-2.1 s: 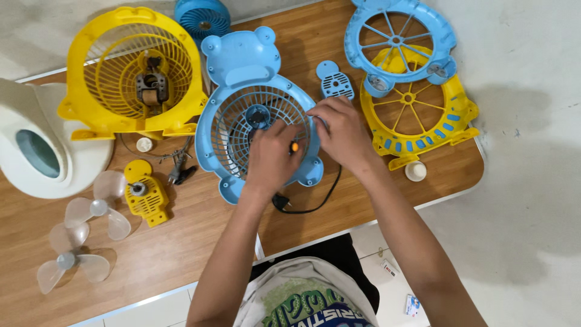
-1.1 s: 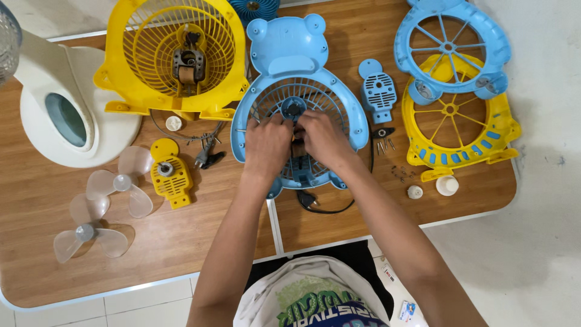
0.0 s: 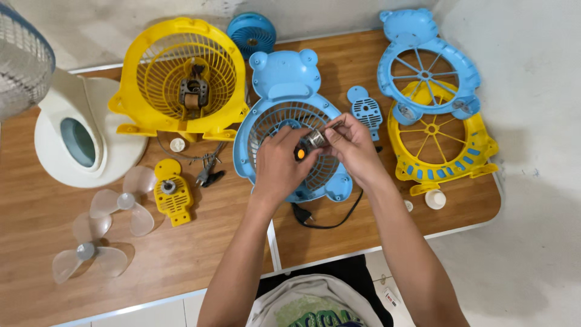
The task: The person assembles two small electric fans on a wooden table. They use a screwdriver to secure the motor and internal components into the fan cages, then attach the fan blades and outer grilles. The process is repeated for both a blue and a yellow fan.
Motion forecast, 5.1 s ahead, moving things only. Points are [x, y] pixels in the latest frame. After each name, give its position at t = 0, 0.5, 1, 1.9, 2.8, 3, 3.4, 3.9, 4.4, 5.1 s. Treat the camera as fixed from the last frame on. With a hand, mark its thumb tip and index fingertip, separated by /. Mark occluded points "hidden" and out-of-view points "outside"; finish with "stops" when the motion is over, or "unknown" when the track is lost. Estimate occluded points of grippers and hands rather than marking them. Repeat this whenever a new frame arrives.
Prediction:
blue bear-shaped fan housing with motor: [289, 132] [289, 132] [289, 132] [289, 132] [289, 132] [289, 132] [289, 132] [287, 138] stops
orange and black screwdriver: [300, 153] [326, 148] [352, 130] hidden [323, 120] [292, 123] [262, 132] [269, 154] [271, 162] [238, 149]
metal motor rotor with shaft: [316, 139] [337, 136] [367, 117] [363, 116] [368, 111] [366, 109] stops
left hand: [318, 153]/[310, 134] [344, 149]/[337, 127] [348, 124]/[357, 113] [346, 127]/[354, 117] [341, 112]/[338, 112] [318, 113]/[300, 122] [278, 140]/[267, 127] [273, 160]/[267, 151] [277, 169]/[270, 159] [255, 147]/[252, 141]
right hand: [329, 129]/[328, 128] [361, 129]/[355, 128] [377, 110]/[377, 106] [370, 106]/[370, 102] [373, 110]/[382, 89] [346, 122]/[350, 103] [294, 166]/[291, 140] [289, 182]/[285, 145] [292, 187]/[287, 152] [292, 190]/[285, 151]

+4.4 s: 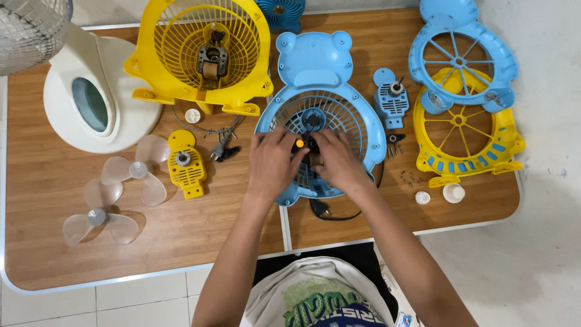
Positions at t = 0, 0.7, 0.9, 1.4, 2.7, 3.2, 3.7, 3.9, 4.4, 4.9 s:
blue bear-shaped fan housing with motor: [317, 124] [317, 122] [316, 124] [316, 124] [335, 110] [342, 99] [345, 88] [350, 79] [356, 61] [354, 59]
orange and black screwdriver: [300, 144] [271, 126] [293, 140] [295, 161] [312, 135] [309, 135] [308, 120] [311, 105] [333, 123] [328, 115]
left hand: [306, 151]/[299, 140] [289, 126]/[286, 119] [295, 147]/[293, 137] [294, 165]/[289, 161] [313, 137]/[314, 130] [318, 141]/[307, 121] [314, 123]/[307, 114] [313, 107]/[308, 102] [341, 133]/[333, 114] [318, 116]/[325, 112]
right hand: [316, 171]/[314, 133] [317, 174]/[313, 132] [315, 170]/[312, 133] [319, 170]/[316, 152] [367, 150]/[367, 141] [375, 144]/[379, 126] [375, 134]/[378, 119] [372, 127]/[377, 113] [362, 109]/[372, 101] [374, 110]/[377, 109]

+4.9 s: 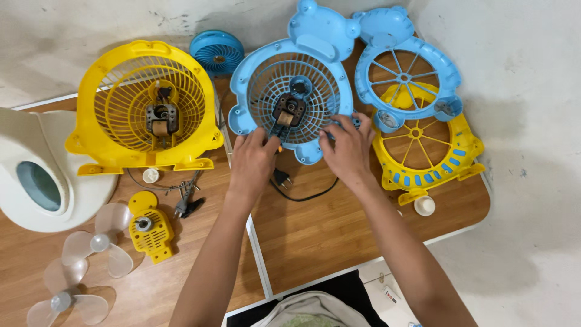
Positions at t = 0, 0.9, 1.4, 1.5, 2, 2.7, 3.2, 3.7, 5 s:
blue bear-shaped fan housing with motor: [295, 91] [303, 81] [305, 72] stops
yellow fan housing with motor: [146, 108] [146, 108] [146, 108] [146, 108] [146, 108] [141, 110] [138, 108] [142, 123] [251, 188]
orange and black screwdriver: [279, 148] [272, 126] [268, 117] [263, 121] [186, 166] [82, 159] [76, 161] [51, 195] [173, 209]
left hand: [270, 151]/[275, 146] [262, 126]/[267, 123] [259, 120]/[263, 104] [260, 125]/[257, 107] [197, 174]/[189, 159] [105, 151]/[67, 147] [103, 155]/[72, 148] [88, 172]/[62, 165] [193, 195]/[178, 176]
right hand: [322, 135]/[325, 133] [347, 129]/[363, 104] [344, 127]/[362, 98] [331, 130]/[343, 102] [225, 154]/[223, 126] [212, 123]/[223, 109] [214, 109]/[207, 109] [235, 112]/[225, 113] [321, 176]/[311, 174]

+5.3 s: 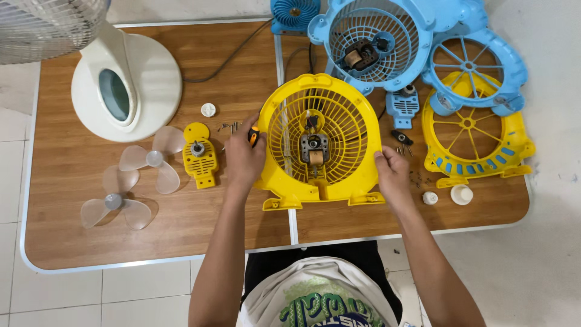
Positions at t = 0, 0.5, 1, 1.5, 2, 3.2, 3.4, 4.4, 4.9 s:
orange and black screwdriver: [253, 137] [259, 141] [264, 144] [265, 142] [247, 140] [244, 182] stops
metal motor rotor with shaft: [197, 148] [197, 148] [197, 148] [197, 148] [197, 148] [197, 148] [197, 148] [200, 147] [279, 129]
left hand: [263, 135]/[257, 114] [267, 138]/[260, 117] [273, 139]/[265, 120] [273, 138]/[264, 119] [256, 141]/[246, 128] [229, 166]/[213, 153] [217, 159]/[189, 141] [210, 152]/[197, 138] [291, 136]/[281, 119]
right hand: [377, 153]/[366, 152] [368, 146]/[379, 121] [372, 149]/[386, 124] [369, 148]/[374, 120] [341, 148]/[344, 123] [261, 155]/[258, 140] [258, 156]/[255, 141] [260, 156]/[257, 143] [295, 144]/[290, 122]

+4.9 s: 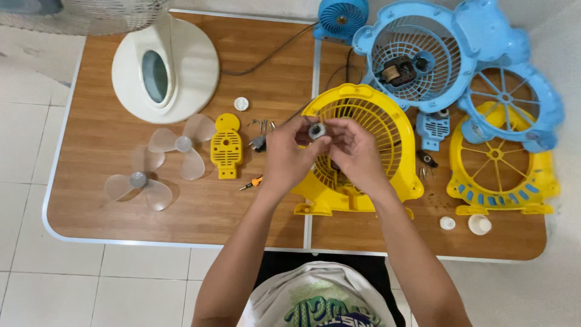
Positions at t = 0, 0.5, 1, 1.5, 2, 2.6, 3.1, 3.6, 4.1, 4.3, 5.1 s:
metal motor rotor with shaft: [317, 131] [365, 137] [360, 137] [355, 142] [356, 147] stops
left hand: [327, 139]/[318, 121] [369, 147]/[366, 129] [360, 145]/[359, 127] [352, 148]/[354, 137] [354, 164]/[355, 145] [353, 160]/[356, 145] [341, 139]/[350, 130] [342, 149]/[351, 139] [346, 160]/[349, 144] [342, 153]/[350, 141] [348, 159]/[350, 143]
right hand: [327, 147]/[325, 125] [364, 147]/[368, 134] [375, 146]/[370, 134] [367, 153]/[363, 138] [360, 152]/[360, 143] [360, 149]/[359, 144] [360, 153]/[358, 147] [361, 152]/[356, 147] [363, 150]/[358, 146] [363, 151]/[358, 147] [358, 152]/[360, 150]

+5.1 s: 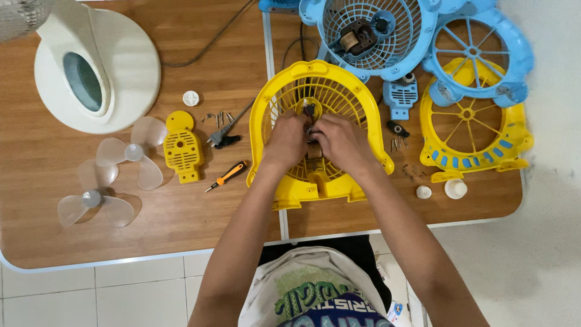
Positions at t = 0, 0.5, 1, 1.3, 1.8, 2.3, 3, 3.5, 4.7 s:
left hand: [309, 144]/[309, 126] [307, 145]/[308, 126] [303, 138]/[310, 128] [305, 140]/[306, 122] [305, 138]/[303, 121] [305, 139]/[304, 123] [315, 151]/[317, 139] [302, 127]/[303, 122] [300, 127]/[302, 122]
right hand: [316, 135]/[319, 132] [317, 136]/[313, 130] [323, 139]/[314, 123] [322, 140]/[313, 121] [312, 149]/[309, 121] [320, 145]/[313, 124] [324, 135]/[312, 122] [318, 134]/[306, 121] [314, 135]/[308, 124]

